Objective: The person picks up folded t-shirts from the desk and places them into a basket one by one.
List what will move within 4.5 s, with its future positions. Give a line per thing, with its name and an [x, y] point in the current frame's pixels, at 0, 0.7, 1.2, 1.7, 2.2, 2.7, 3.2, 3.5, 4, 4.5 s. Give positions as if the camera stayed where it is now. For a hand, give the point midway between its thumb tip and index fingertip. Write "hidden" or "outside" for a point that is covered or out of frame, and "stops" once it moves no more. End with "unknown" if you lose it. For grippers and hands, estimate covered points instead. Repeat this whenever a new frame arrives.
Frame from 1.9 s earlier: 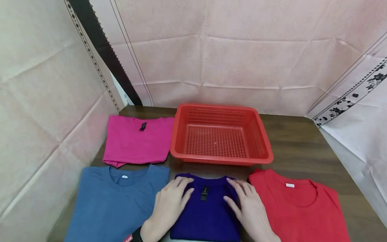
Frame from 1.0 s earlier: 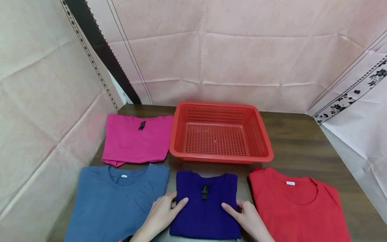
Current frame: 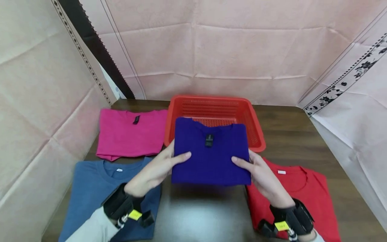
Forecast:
folded purple t-shirt: [211, 154] [212, 120] [210, 124] [209, 132] stops
left hand: [186, 142] [194, 116] [191, 122] [195, 125] [199, 143] [211, 133] [236, 169] [242, 183] [250, 190] [264, 194]
right hand: [230, 153] [227, 118] [225, 122] [223, 126] [218, 142] [228, 133] [265, 166] [294, 181] unknown

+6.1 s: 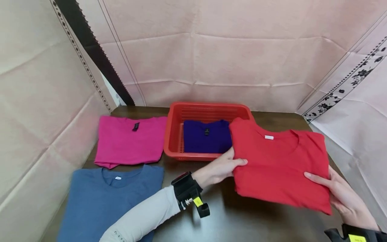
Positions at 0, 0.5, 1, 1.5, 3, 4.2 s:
folded red t-shirt: [280, 165] [241, 141] [214, 129] [211, 135] stops
left hand: [246, 153] [209, 131] [187, 120] [182, 128] [201, 145] [83, 187]

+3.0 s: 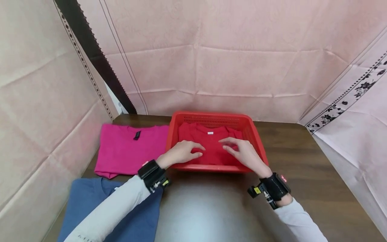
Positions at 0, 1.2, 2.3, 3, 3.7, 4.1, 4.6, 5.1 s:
folded steel-blue t-shirt: hidden [111, 217] [110, 215] [111, 214] [128, 192] [161, 166] [199, 144] [217, 139]
left hand: [202, 154] [82, 196] [78, 205] [70, 213] [84, 185] [122, 154] [166, 128] [188, 128]
right hand: [219, 148] [165, 197] [145, 200] [147, 199] [166, 171] [196, 151] [228, 135] [243, 130]

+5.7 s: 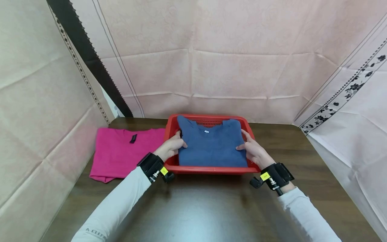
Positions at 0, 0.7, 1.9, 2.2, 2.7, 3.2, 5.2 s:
folded pink t-shirt: [128, 154] [128, 154] [128, 154] [128, 152] [127, 156] [123, 175] [118, 211]
left hand: [182, 138] [197, 158] [124, 155] [124, 161] [125, 167] [121, 188] [92, 212]
right hand: [238, 138] [221, 158] [126, 167] [133, 175] [136, 182] [136, 210] [139, 204]

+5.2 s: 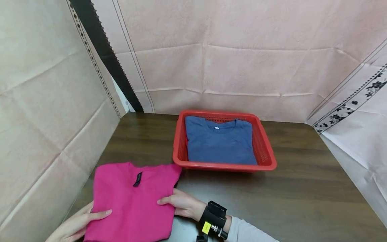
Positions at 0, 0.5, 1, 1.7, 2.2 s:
folded pink t-shirt: [133, 204] [116, 199] [148, 172] [214, 134] [222, 140]
right hand: [153, 198] [145, 186] [176, 162] [237, 131] [241, 138]

